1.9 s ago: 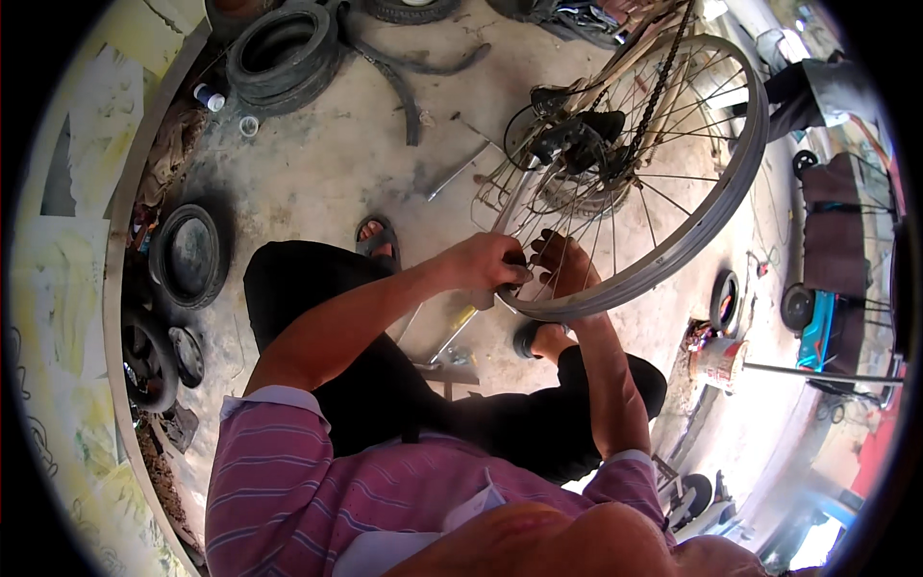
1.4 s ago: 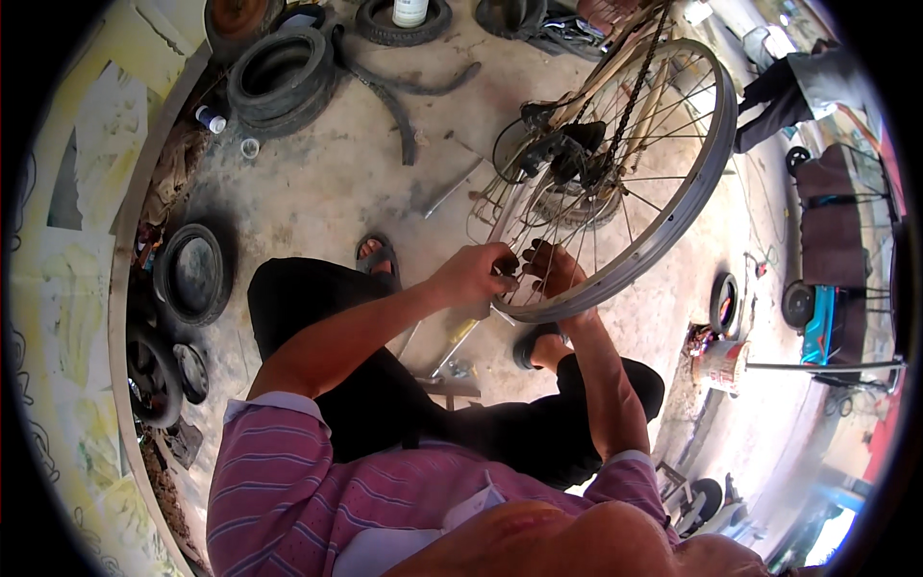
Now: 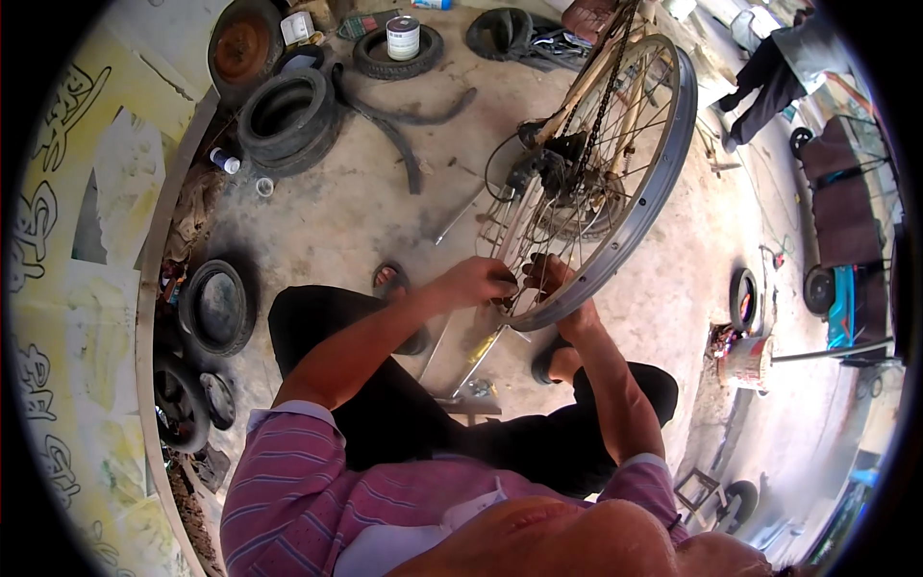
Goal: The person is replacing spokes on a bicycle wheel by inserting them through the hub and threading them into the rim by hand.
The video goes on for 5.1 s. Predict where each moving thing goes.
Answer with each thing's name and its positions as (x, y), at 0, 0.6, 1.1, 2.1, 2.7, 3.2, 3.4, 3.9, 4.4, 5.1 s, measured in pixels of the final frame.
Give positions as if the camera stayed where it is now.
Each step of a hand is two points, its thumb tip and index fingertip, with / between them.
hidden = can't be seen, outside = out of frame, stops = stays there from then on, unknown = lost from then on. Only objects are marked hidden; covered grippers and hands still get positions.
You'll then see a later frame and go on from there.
left hand: (510, 292)/(514, 288) (510, 291)/(517, 287) (514, 295)/(523, 294) (520, 301)/(516, 289) (526, 302)/(519, 285) (526, 303)/(534, 283) (520, 304)/(534, 289) (517, 303)/(544, 287) (520, 307)/(538, 294) (522, 307)/(526, 298)
right hand: (555, 268)/(536, 266) (553, 267)/(535, 271) (554, 269)/(537, 269) (551, 267)/(533, 266) (548, 273)/(533, 268) (560, 258)/(536, 269) (565, 255)/(542, 266) (575, 245)/(557, 270) (569, 251)/(548, 268) (572, 260)/(540, 259)

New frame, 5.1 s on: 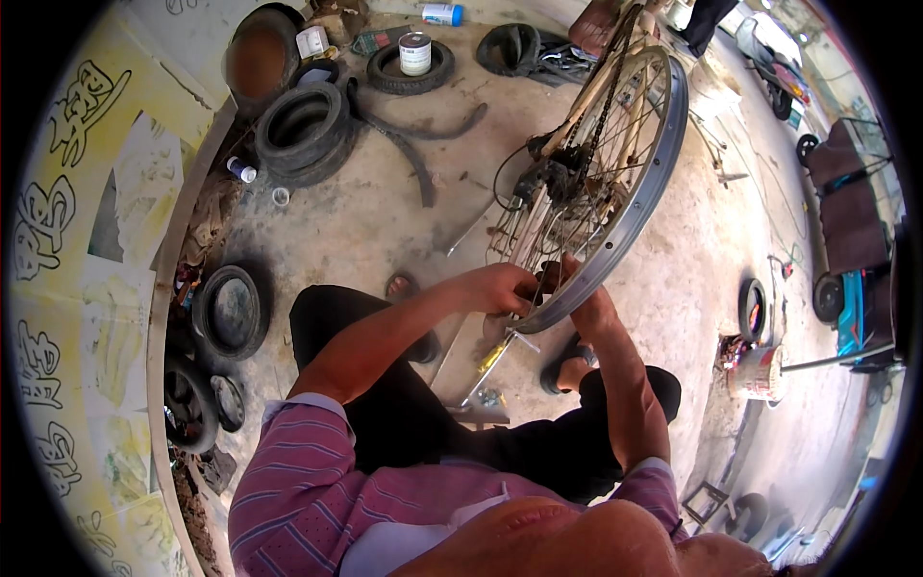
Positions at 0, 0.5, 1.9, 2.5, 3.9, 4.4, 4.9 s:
silver spoked bicycle wheel: (607, 188) (614, 205) (608, 198) (607, 191) stops
right hand: (579, 268)/(549, 268) (576, 261)/(550, 269) (576, 277)/(551, 268) (567, 270)/(547, 270) (567, 274)/(545, 270) (564, 274)/(545, 274) (559, 279)/(545, 269)

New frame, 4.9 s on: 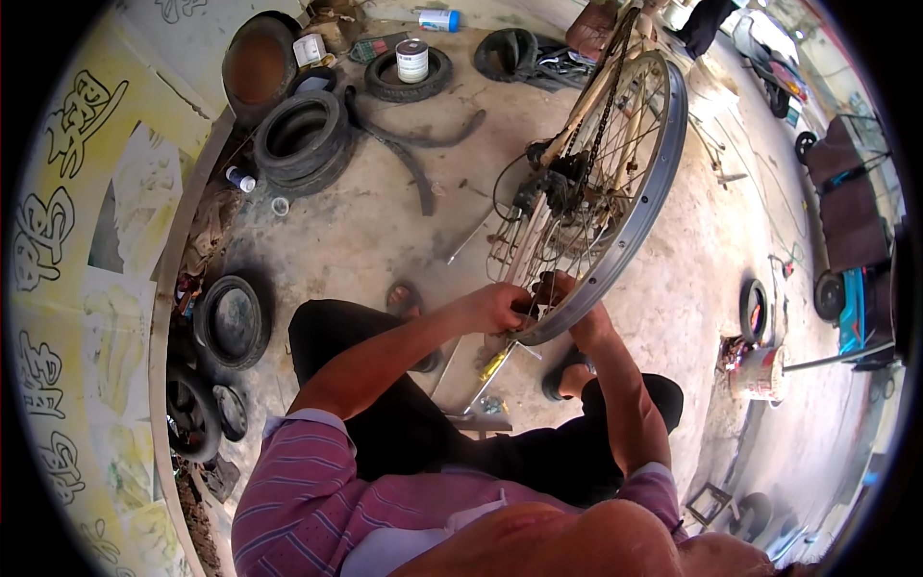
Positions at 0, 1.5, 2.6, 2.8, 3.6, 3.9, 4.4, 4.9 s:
silver spoked bicycle wheel: (607, 198) (608, 230) (577, 258) (553, 254) (534, 241) stops
left hand: (527, 326)/(529, 314) (520, 326)/(525, 329) (529, 357)/(520, 334) (523, 351)/(520, 327) (514, 349)/(512, 330) stops
right hand: (560, 288)/(546, 279) (536, 333)/(535, 320) (535, 314)/(532, 318) (543, 311)/(529, 319) (517, 332)/(521, 333) (514, 335)/(512, 320) (514, 330)/(511, 322) (539, 313)/(517, 314)

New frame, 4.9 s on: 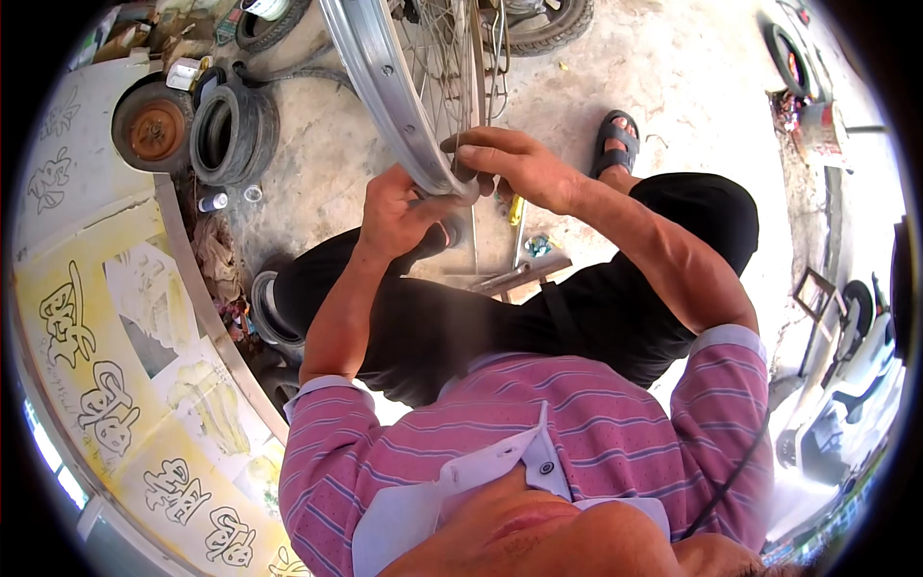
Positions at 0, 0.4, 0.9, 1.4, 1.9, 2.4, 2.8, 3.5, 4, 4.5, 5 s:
silver spoked bicycle wheel: (407, 79) (403, 80) (406, 81) (412, 65) outside outside outside outside outside outside outside
left hand: (464, 200)/(454, 184) (454, 194)/(443, 179) (457, 192)/(447, 177) (455, 195)/(454, 162) (463, 194)/(458, 161) (457, 187)/(449, 174) (460, 189)/(453, 172) (446, 159)/(458, 144) (440, 162)/(454, 148) (433, 156)/(446, 151) (444, 151)/(454, 142)
right hand: (463, 146)/(456, 157) (464, 158)/(446, 152) (445, 157)/(459, 160) (437, 154)/(477, 160) (454, 152)/(484, 157) (449, 147)/(485, 158) (452, 150)/(482, 147) (468, 164)/(472, 136) (471, 201)/(455, 151) (469, 192)/(468, 148) (480, 184)/(488, 172)

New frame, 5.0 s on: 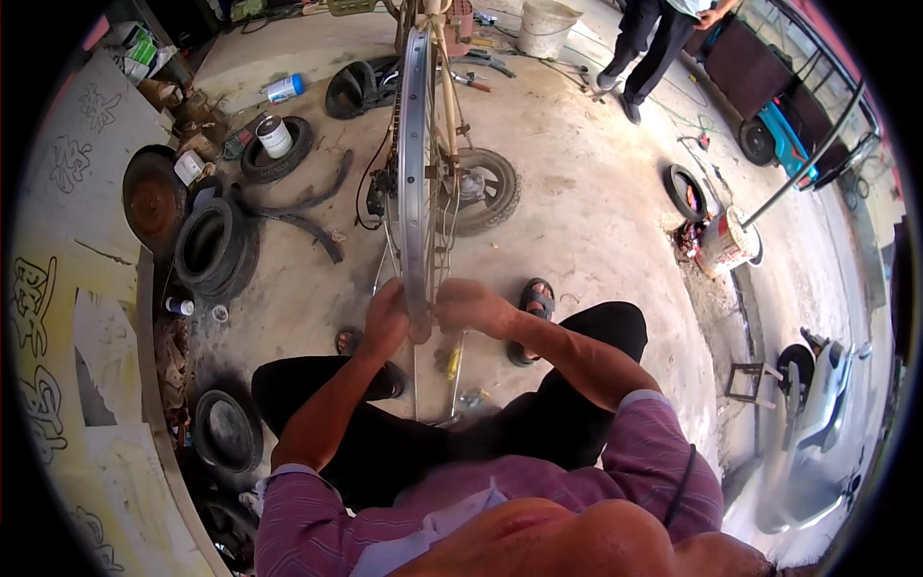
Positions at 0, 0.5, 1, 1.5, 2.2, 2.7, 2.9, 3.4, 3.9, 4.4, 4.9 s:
right hand: (437, 316)/(442, 311) (439, 274)/(438, 287) (432, 269)/(430, 282) (431, 276)/(432, 285) stops

